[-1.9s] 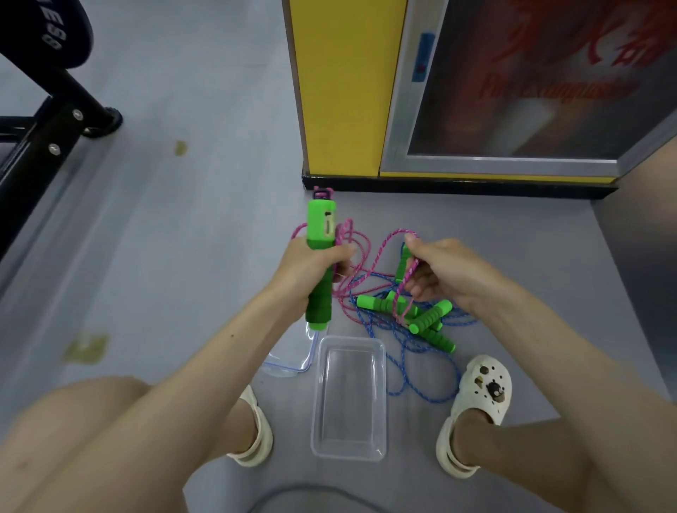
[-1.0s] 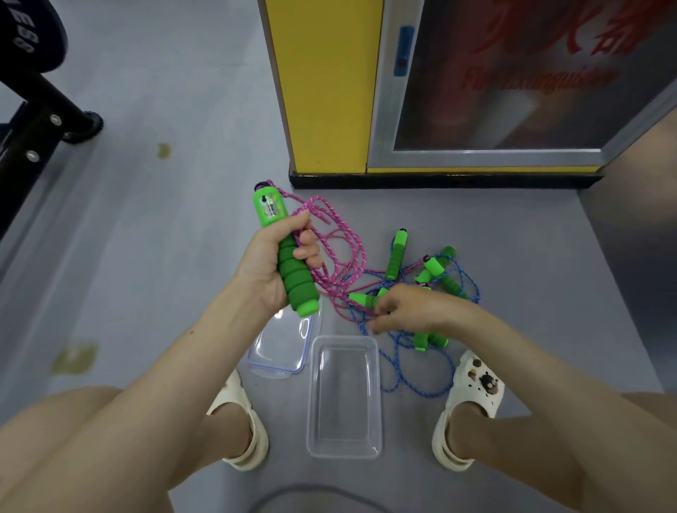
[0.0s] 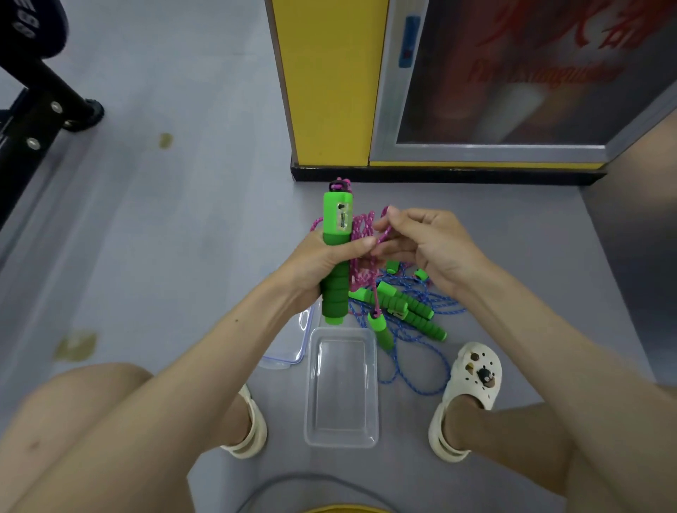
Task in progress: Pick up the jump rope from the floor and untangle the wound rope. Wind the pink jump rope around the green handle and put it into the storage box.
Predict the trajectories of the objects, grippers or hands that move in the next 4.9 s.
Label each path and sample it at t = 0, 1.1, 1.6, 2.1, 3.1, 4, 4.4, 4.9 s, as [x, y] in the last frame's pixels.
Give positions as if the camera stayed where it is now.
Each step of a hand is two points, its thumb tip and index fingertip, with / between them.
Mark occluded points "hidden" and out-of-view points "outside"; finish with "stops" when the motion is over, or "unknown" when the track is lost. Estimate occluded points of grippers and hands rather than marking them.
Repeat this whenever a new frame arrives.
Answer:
pink jump rope with green handles: [344, 252] [266, 238] [241, 269] [308, 235] [388, 299] [389, 307] [393, 297] [384, 293]
left hand: [376, 244]/[383, 233] [275, 201]/[263, 207] [254, 243]/[246, 244] [334, 213]/[320, 218] [390, 266]/[392, 261] [382, 266]/[394, 255] [413, 327]/[397, 282] [404, 322]/[393, 280]
right hand: [384, 212]/[373, 229] [380, 308]/[389, 321] [406, 273]/[422, 300] [433, 219]/[453, 242] [407, 226]/[394, 238] [401, 233]/[395, 234] [403, 234]/[408, 234] [400, 227]/[396, 232]

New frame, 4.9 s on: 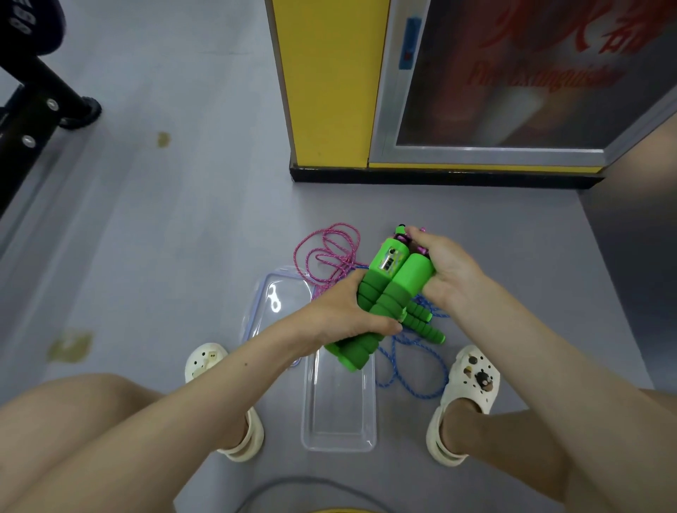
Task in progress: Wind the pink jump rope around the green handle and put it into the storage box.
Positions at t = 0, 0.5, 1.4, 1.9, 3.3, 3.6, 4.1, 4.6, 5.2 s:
pink jump rope with green handles: [383, 296] [376, 285] [365, 289] [358, 287] [349, 280] [353, 279] [352, 277] [352, 274] [348, 271]
left hand: [404, 326]/[392, 284] [393, 315]/[389, 282] [383, 287]/[381, 282] [378, 298]/[390, 300] [364, 285]/[382, 300] [366, 282]/[386, 300] [376, 284]/[390, 303] [368, 283]/[391, 303] [367, 276]/[387, 295]
right hand: [399, 230]/[395, 235] [405, 236]/[402, 241] [364, 250]/[370, 224] [358, 237]/[363, 220] [371, 253]/[359, 240] [382, 245]/[371, 244] [376, 242]/[365, 237] [378, 246]/[370, 233] [370, 249]/[379, 238]

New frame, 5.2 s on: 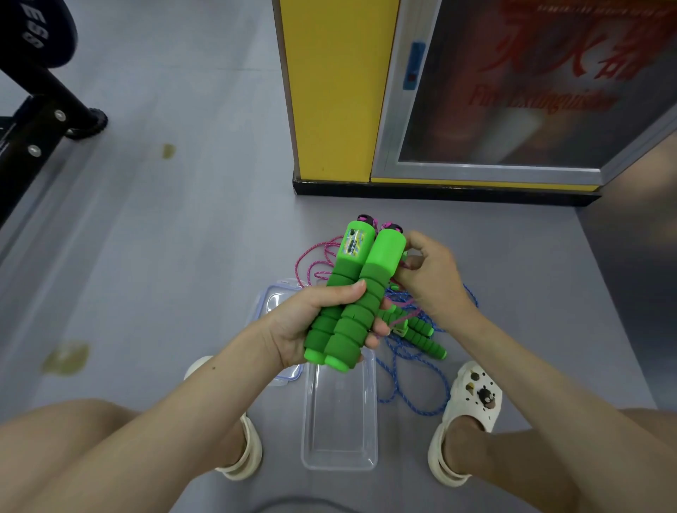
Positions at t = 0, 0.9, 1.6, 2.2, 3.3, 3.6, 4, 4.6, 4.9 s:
pink jump rope with green handles: [357, 288] [337, 273] [335, 270] [336, 276] [386, 277] [385, 277] [378, 279] [343, 262] [353, 262]
left hand: [379, 296]/[396, 313] [355, 265]/[375, 283] [353, 264]/[370, 280] [361, 282]/[360, 285] [402, 286]/[378, 266] [372, 274]/[387, 280] [392, 300]/[396, 280] [351, 282]/[345, 257] [349, 280]/[339, 240]
right hand: [377, 265]/[386, 255] [369, 271]/[384, 283] [392, 267]/[386, 263] [369, 277]/[358, 276] [385, 256]/[398, 277] [384, 256]/[401, 274] [377, 258]/[391, 276] [387, 263]/[379, 286] [378, 261]/[375, 302]

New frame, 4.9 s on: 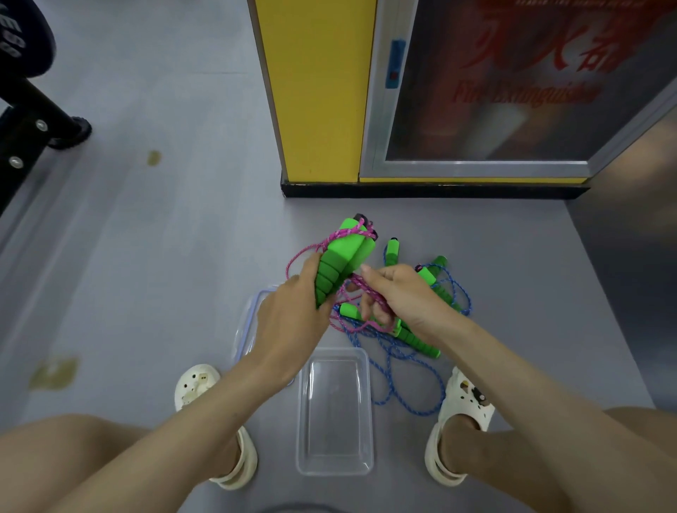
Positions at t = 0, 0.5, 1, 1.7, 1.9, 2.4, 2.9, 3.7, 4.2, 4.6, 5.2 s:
pink jump rope with green handles: [336, 267] [371, 281] [363, 286] [346, 277] [335, 271] [332, 268] [349, 270] [353, 265] [333, 257] [343, 262] [360, 261]
left hand: [333, 285]/[321, 244] [379, 313]/[352, 274] [376, 299]/[380, 303] [360, 295]/[359, 292] [346, 293]/[343, 289] [334, 285]/[314, 287] [341, 302]/[328, 244] [356, 285]/[365, 288] [336, 284]/[325, 278] [341, 283]/[318, 274] [317, 306]/[330, 258]
right hand: [361, 264]/[360, 306] [369, 254]/[379, 292] [384, 252]/[354, 266] [373, 246]/[380, 297] [368, 275]/[366, 280] [359, 280]/[348, 295] [349, 274]/[352, 296] [368, 242]/[366, 285] [365, 270]/[357, 286] [355, 287]/[350, 290] [354, 270]/[348, 285]

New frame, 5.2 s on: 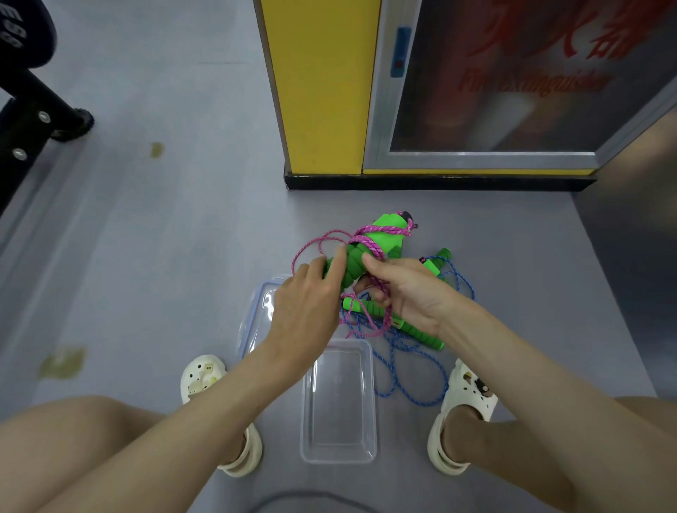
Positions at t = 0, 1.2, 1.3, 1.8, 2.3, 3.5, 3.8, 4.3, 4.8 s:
pink jump rope with green handles: [365, 251] [346, 244] [347, 243] [342, 243] [362, 245] [339, 237] [345, 241] [353, 243] [371, 246]
left hand: [322, 296]/[335, 248] [346, 269]/[346, 259] [347, 270]/[344, 257] [339, 268]/[323, 245] [346, 286]/[341, 237] [341, 264]/[322, 243] [347, 264]/[324, 238] [340, 276]/[327, 244] [348, 297]/[355, 248]
right hand: [360, 259]/[354, 275] [374, 258]/[369, 268] [374, 255]/[371, 267] [371, 261]/[367, 282] [365, 238]/[358, 274] [364, 261]/[359, 277] [364, 264]/[351, 280] [361, 280]/[347, 283] [368, 233]/[349, 266]

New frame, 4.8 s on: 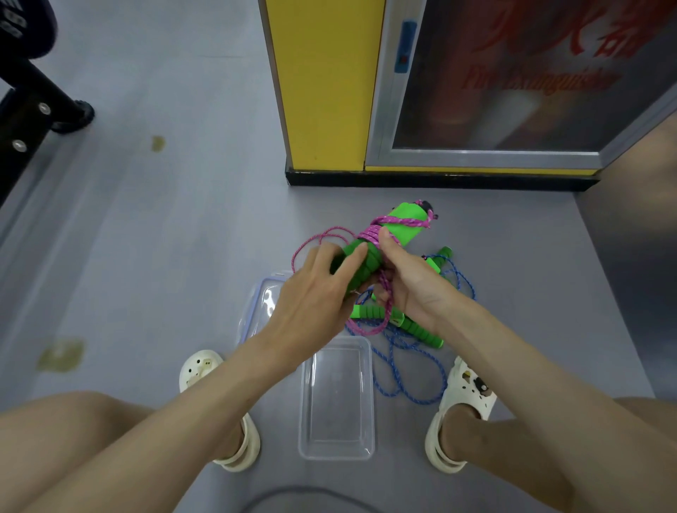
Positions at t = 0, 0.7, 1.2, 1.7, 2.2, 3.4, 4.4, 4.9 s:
pink jump rope with green handles: [372, 243] [359, 244] [347, 228] [358, 238] [373, 239] [343, 232] [359, 239] [380, 241]
left hand: [348, 294]/[356, 245] [352, 264]/[349, 260] [340, 258]/[328, 228] [336, 275]/[331, 234] [345, 286]/[357, 237] [334, 268]/[324, 229] [334, 282]/[327, 235] [382, 283]/[368, 242]
right hand: [370, 229]/[350, 263] [368, 238]/[357, 274] [367, 259]/[358, 271] [365, 268]/[352, 274] [371, 277]/[355, 262] [367, 262]/[365, 284] [363, 262]/[369, 286] [371, 237]/[384, 272]

